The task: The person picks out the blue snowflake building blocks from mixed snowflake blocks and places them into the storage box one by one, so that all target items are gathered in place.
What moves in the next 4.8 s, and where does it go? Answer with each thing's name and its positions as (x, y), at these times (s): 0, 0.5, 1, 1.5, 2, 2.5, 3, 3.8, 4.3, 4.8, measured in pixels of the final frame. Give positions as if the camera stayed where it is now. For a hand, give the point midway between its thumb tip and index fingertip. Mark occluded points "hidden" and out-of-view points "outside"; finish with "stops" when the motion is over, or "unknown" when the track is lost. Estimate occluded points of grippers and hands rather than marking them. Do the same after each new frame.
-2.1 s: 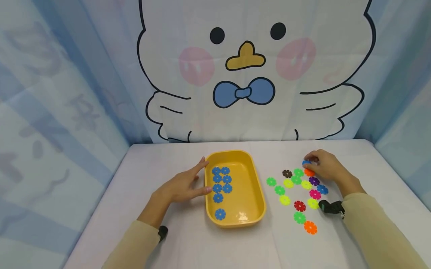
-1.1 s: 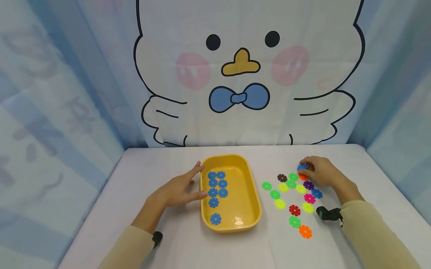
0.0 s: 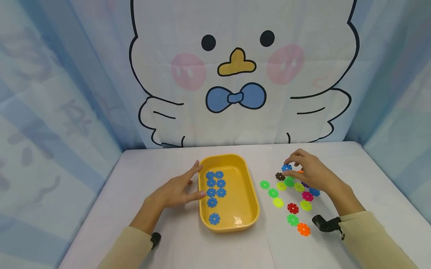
blue snowflake block: (287, 168) (276, 170) (264, 171) (246, 177) (232, 183) (224, 192) (222, 197) (222, 201) stops
right hand: (285, 171) (274, 173) (262, 174) (244, 180) (230, 186) (225, 194) (220, 201) (222, 201) (229, 187) (247, 177)

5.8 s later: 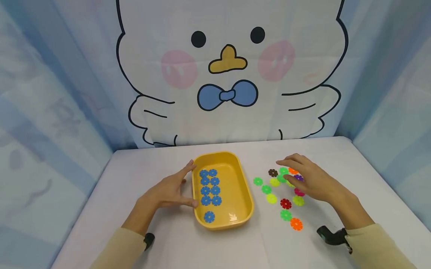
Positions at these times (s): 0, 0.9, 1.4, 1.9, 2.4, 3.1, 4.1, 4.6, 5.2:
blue snowflake block: (306, 186) (306, 186) (306, 186) (306, 186) (306, 186) (307, 186) (293, 182) (277, 180) (255, 178)
right hand: (281, 172) (298, 180) (307, 182) (307, 184) (305, 187) (302, 188) (291, 186) (275, 183) (254, 181)

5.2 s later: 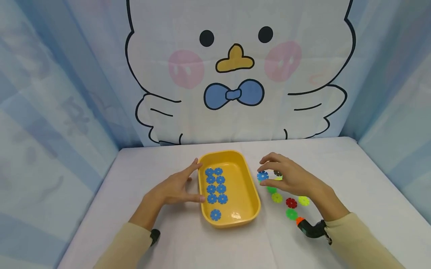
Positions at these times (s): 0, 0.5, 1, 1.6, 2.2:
blue snowflake block: (263, 176) (251, 178) (240, 180) (229, 191) (225, 203)
right hand: (260, 180) (249, 181) (238, 183) (227, 193) (223, 206)

